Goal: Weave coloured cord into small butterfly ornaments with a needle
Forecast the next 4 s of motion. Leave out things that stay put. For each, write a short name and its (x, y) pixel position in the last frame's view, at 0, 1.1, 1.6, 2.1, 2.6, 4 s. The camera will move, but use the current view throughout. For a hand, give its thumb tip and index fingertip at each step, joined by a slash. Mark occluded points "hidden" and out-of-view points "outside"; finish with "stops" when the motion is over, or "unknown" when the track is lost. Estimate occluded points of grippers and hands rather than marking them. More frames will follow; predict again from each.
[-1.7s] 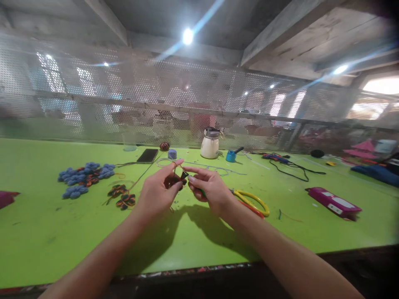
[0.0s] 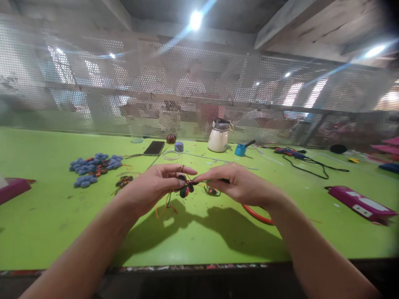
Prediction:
multicoloured cord butterfly ornament: (186, 187) (185, 177) (183, 173) (174, 177) (182, 179) (182, 181)
green-handled crochet needle: (211, 181) (205, 178) (201, 177) (202, 177) (204, 177) (199, 175)
left hand: (189, 184)/(196, 175) (185, 174)/(196, 171) (188, 171)/(187, 157) (176, 175)/(170, 172) (185, 175)/(186, 156) (190, 177)/(188, 163)
right hand: (210, 184)/(191, 183) (200, 181)/(185, 176) (196, 177)/(183, 168) (207, 182)/(182, 173) (200, 180)/(183, 171) (195, 181)/(185, 171)

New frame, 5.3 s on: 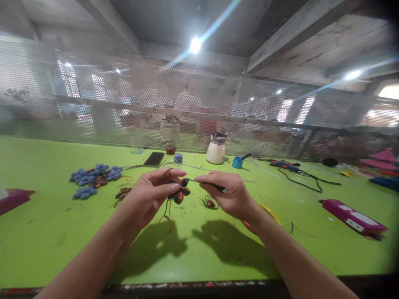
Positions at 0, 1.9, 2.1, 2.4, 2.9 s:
multicoloured cord butterfly ornament: (181, 190) (189, 182) (190, 188) (190, 185) (226, 209)
green-handled crochet needle: (209, 184) (203, 195) (203, 191) (201, 176) (250, 193)
left hand: (183, 186)/(182, 173) (189, 187)/(192, 163) (193, 185)/(176, 156) (186, 181)/(181, 165) (164, 161)/(162, 166)
right hand: (202, 185)/(194, 181) (193, 187)/(187, 178) (195, 185)/(189, 172) (200, 183)/(193, 171) (264, 202)/(245, 186)

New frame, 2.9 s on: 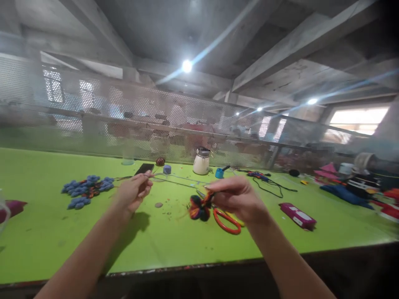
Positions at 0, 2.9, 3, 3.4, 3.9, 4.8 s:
multicoloured cord butterfly ornament: (200, 207) (180, 255) (174, 259) (166, 266) (163, 266) (153, 267)
green-handled crochet needle: (209, 194) (194, 243) (190, 248) (180, 255) (175, 259) (166, 250)
left hand: (157, 173)/(155, 177) (162, 230)/(162, 212) (156, 239)/(155, 245) (155, 235)/(155, 238) (170, 268)/(165, 219) (155, 262)/(140, 215)
right hand: (215, 198)/(207, 190) (194, 253)/(188, 234) (192, 258)/(186, 239) (182, 264)/(175, 248) (176, 270)/(168, 251) (169, 262)/(162, 245)

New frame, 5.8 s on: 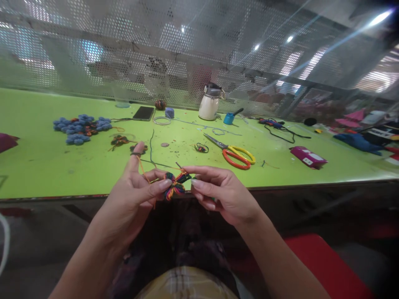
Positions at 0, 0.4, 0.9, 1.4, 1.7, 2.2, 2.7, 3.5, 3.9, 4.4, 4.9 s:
left hand: (175, 186)/(142, 145) (169, 169)/(146, 137) (162, 161)/(163, 144) (184, 191)/(167, 146) (186, 191)/(165, 146) (183, 188)/(168, 151) (180, 186)/(165, 152) (176, 183)/(162, 152) (178, 186)/(162, 153) (176, 186)/(160, 152) (174, 185)/(159, 154)
right hand: (193, 185)/(183, 170) (200, 189)/(189, 174) (196, 185)/(186, 169) (191, 182)/(179, 169) (192, 182)/(178, 173) (193, 179)/(179, 168) (191, 179)/(178, 167) (190, 180)/(177, 168) (190, 179)/(177, 167) (188, 178)/(174, 167) (184, 178)/(173, 168)

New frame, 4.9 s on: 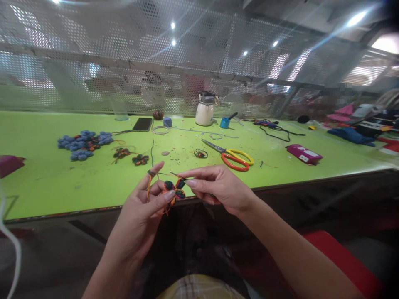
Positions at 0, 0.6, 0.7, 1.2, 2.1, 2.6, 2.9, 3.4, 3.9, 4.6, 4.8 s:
multicoloured cord butterfly ornament: (175, 189) (174, 190) (174, 190) (175, 191) (172, 196) (172, 193) (166, 189) (161, 199) (165, 194) (170, 191) (172, 191)
green-handled crochet needle: (188, 179) (186, 180) (186, 180) (188, 181) (199, 186) (192, 189) (195, 189) (197, 190) (199, 192) (188, 180) (186, 179)
left hand: (178, 193)/(161, 163) (177, 194)/(161, 165) (176, 194)/(161, 165) (176, 192)/(162, 166) (174, 192)/(164, 165) (174, 191)/(161, 165) (166, 193)/(151, 167) (161, 199)/(135, 158) (168, 190)/(158, 167) (175, 189)/(154, 158) (175, 185)/(148, 149)
right hand: (187, 185)/(175, 176) (184, 184)/(175, 177) (184, 184)/(176, 177) (187, 186)/(178, 179) (197, 190)/(176, 191) (203, 185)/(178, 191) (181, 188)/(166, 183) (194, 195)/(166, 190) (195, 194)/(169, 190) (186, 185)/(172, 181) (188, 183)/(173, 181)

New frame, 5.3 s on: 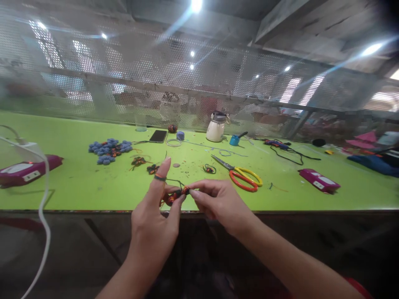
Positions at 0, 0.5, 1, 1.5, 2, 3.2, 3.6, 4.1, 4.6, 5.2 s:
multicoloured cord butterfly ornament: (178, 195) (180, 198) (182, 201) (182, 203) (187, 204) (188, 203) (188, 204) (190, 207) (186, 200) (191, 203)
green-handled crochet needle: (194, 190) (198, 194) (215, 195) (211, 198) (203, 193) (219, 193) (219, 191) (220, 195) (209, 196) (196, 197)
left hand: (185, 194)/(164, 160) (184, 195)/(164, 159) (186, 195)/(165, 160) (187, 198)/(174, 169) (192, 199)/(185, 170) (193, 194)/(196, 181) (192, 196)/(194, 182) (193, 200)/(196, 187) (190, 199)/(199, 190) (191, 200)/(183, 179)
right hand: (189, 193)/(182, 192) (197, 198)/(190, 190) (209, 195)/(201, 196) (204, 203)/(198, 202) (200, 198)/(187, 191) (216, 198)/(193, 200) (215, 198)/(193, 197) (219, 201)/(194, 203) (223, 201)/(197, 203) (199, 203)/(192, 198)

